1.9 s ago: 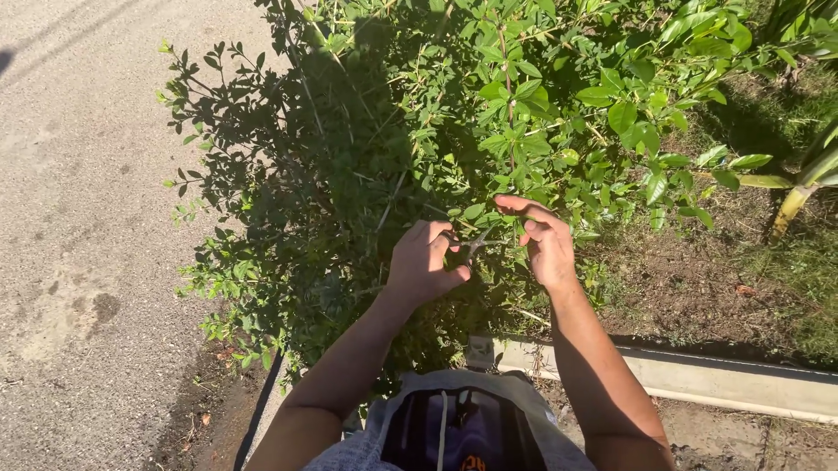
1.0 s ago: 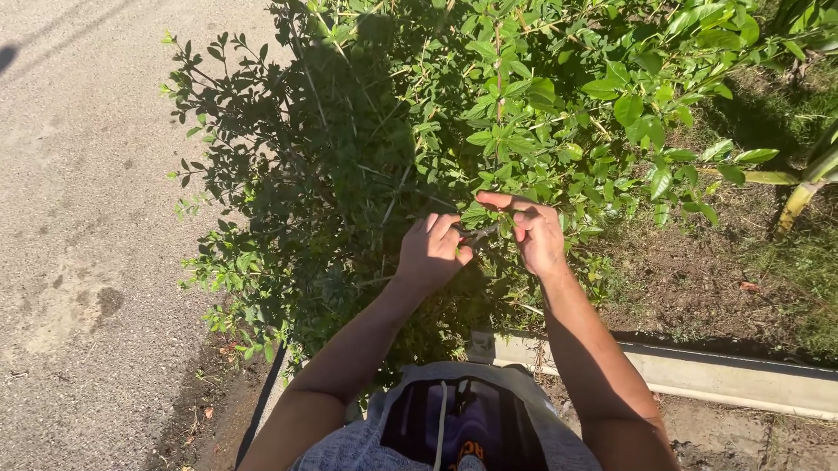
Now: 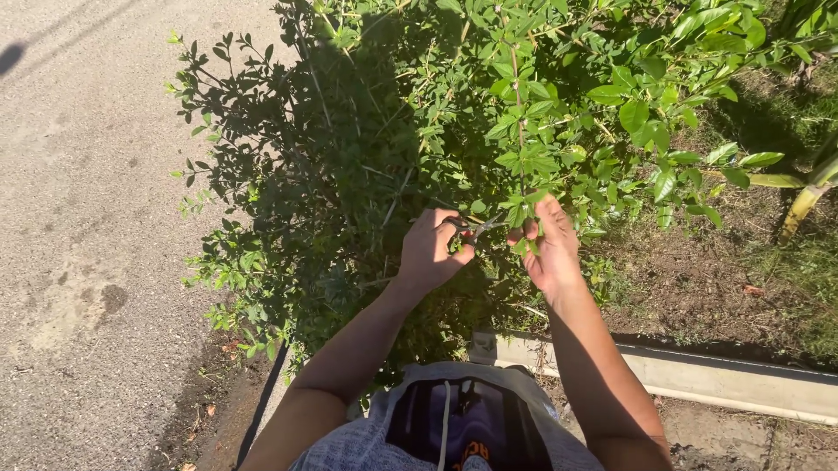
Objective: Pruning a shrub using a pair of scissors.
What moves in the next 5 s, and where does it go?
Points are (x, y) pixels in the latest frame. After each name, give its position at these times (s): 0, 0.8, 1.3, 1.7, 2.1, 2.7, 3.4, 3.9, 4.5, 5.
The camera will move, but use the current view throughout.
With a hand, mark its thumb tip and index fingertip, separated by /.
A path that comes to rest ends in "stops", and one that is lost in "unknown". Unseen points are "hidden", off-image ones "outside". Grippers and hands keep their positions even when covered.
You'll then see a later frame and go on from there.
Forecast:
black-handled scissors: (473, 229) (473, 244) (474, 238) (468, 237) (463, 245) (469, 222) (460, 226) (443, 216) (455, 209) (460, 203)
long leafy shrub branch: (521, 120) (507, 125) (514, 123) (516, 122) (519, 119) (513, 122) (505, 124) (508, 121) (509, 126) (503, 115)
left hand: (468, 250)/(463, 233) (468, 260)/(459, 238) (474, 250)/(459, 228) (470, 250)/(457, 240) (460, 252)/(451, 244) (468, 244)/(457, 218) (454, 250)/(450, 228) (446, 228)/(436, 213) (443, 227)/(437, 213) (457, 220)/(447, 211)
right hand: (545, 201)/(531, 194) (511, 201)/(512, 196) (512, 202)/(511, 194) (512, 204)/(510, 195) (514, 196)/(512, 188) (510, 206)/(509, 196) (500, 210)/(494, 201) (506, 213)/(504, 216) (507, 224)/(514, 180) (495, 209)/(509, 161)

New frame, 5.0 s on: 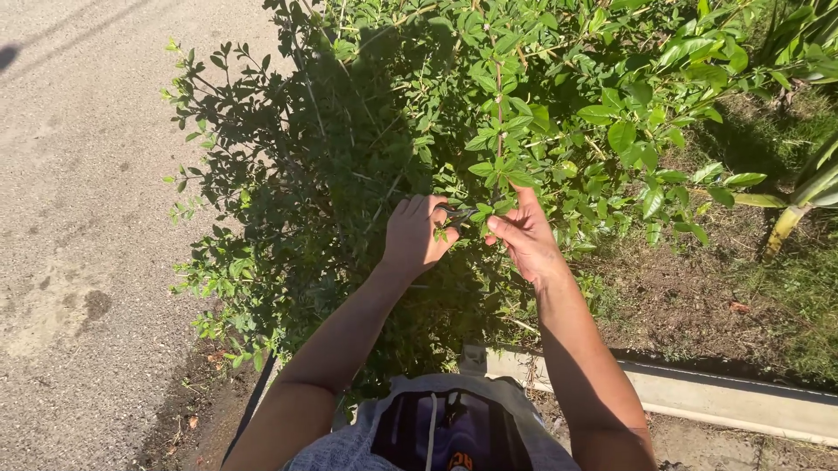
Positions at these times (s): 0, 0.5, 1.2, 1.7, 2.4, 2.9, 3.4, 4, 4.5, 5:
black-handled scissors: (456, 213) (450, 209) (456, 216) (434, 207) (419, 250) (449, 281) (475, 287) (501, 288) stops
long leafy shrub branch: (500, 128) (496, 112) (488, 111) (514, 105) hidden hidden hidden hidden hidden hidden
left hand: (452, 230)/(443, 220) (451, 228)/(442, 215) (447, 231)/(442, 215) (440, 227)/(429, 208) (420, 259)/(427, 244) (438, 297)/(442, 280) (477, 308)/(471, 306) (503, 287)/(501, 303) (500, 285)/(502, 296) (498, 282)/(499, 304)
right hand: (490, 221)/(504, 173) (479, 209)/(482, 154) (475, 230)/(476, 173) (522, 182)/(523, 175) (530, 239)/(543, 211) (537, 214)/(557, 180) (546, 242)/(555, 236) (527, 254)/(529, 251) (535, 276)/(541, 270) (518, 264)/(521, 261)

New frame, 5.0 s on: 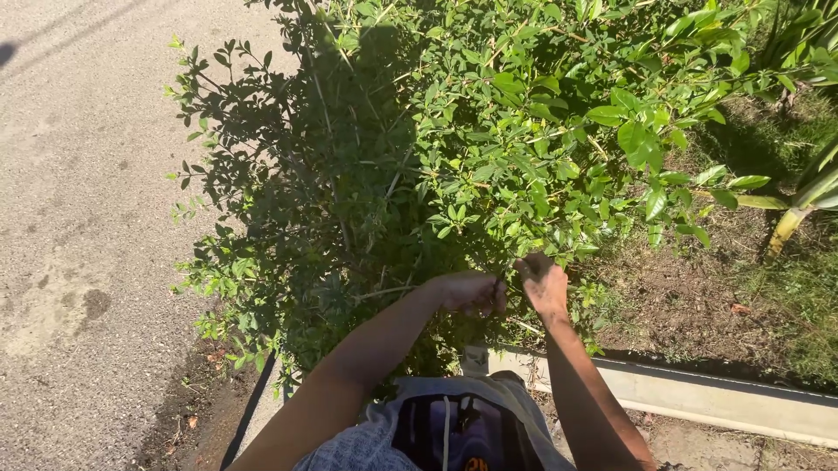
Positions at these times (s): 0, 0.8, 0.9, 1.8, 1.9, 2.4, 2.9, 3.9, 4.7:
black-handled scissors: (498, 288) (464, 280) (464, 280) (503, 276) (505, 275) (486, 268) (475, 274) (400, 265) (415, 259)
left hand: (500, 282)/(501, 304) (467, 283)/(468, 296) (467, 287)/(466, 301) (507, 273)/(504, 290) (510, 272)/(504, 289) (487, 271)/(487, 286) (468, 292)/(457, 290) (394, 285)/(382, 286) (410, 281)/(395, 268)
right hand: (520, 264)/(523, 261) (574, 259)/(583, 252) (563, 258)/(578, 249) (534, 257)/(536, 267) (537, 259)/(537, 267) (546, 252)/(543, 245) (540, 291)/(539, 273) (436, 262)/(446, 233) (446, 235)/(447, 229)

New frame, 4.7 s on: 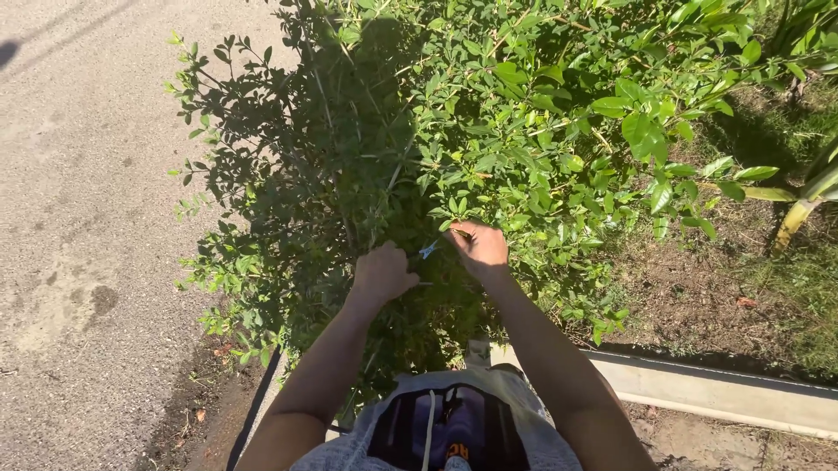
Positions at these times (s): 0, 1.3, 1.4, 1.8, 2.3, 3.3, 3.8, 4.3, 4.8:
black-handled scissors: (418, 258) (398, 257) (406, 254) (417, 252) (333, 250) (334, 248) (336, 232) (358, 235) (352, 242)
left hand: (413, 280)/(397, 267) (393, 280)/(375, 273) (402, 276)/(383, 269) (406, 267)/(396, 268) (336, 272)/(323, 277) (337, 273)/(323, 277) (337, 256)/(326, 266) (360, 257)/(344, 263) (355, 262)/(337, 269)
right hand: (449, 233)/(450, 227) (430, 234)/(444, 243) (432, 235)/(445, 241) (439, 235)/(447, 234) (378, 250)/(371, 231) (373, 206)/(379, 204) (375, 210)/(382, 206) (373, 213)/(377, 206) (393, 206)/(384, 187)

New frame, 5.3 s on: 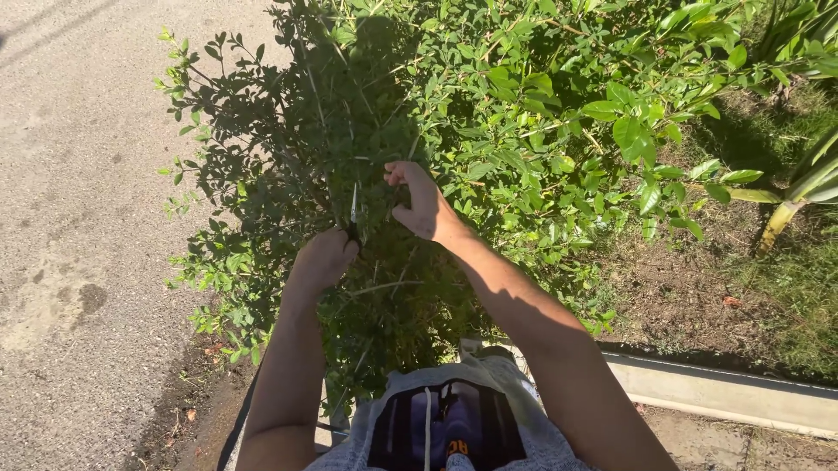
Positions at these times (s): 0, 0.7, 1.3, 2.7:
left hand: (354, 244)/(345, 252) (350, 257)/(338, 257) (358, 242)/(352, 251) (337, 238)/(332, 240)
right hand: (402, 210)/(392, 177) (411, 183)/(385, 166) (408, 183)/(392, 169) (386, 187)/(383, 174)

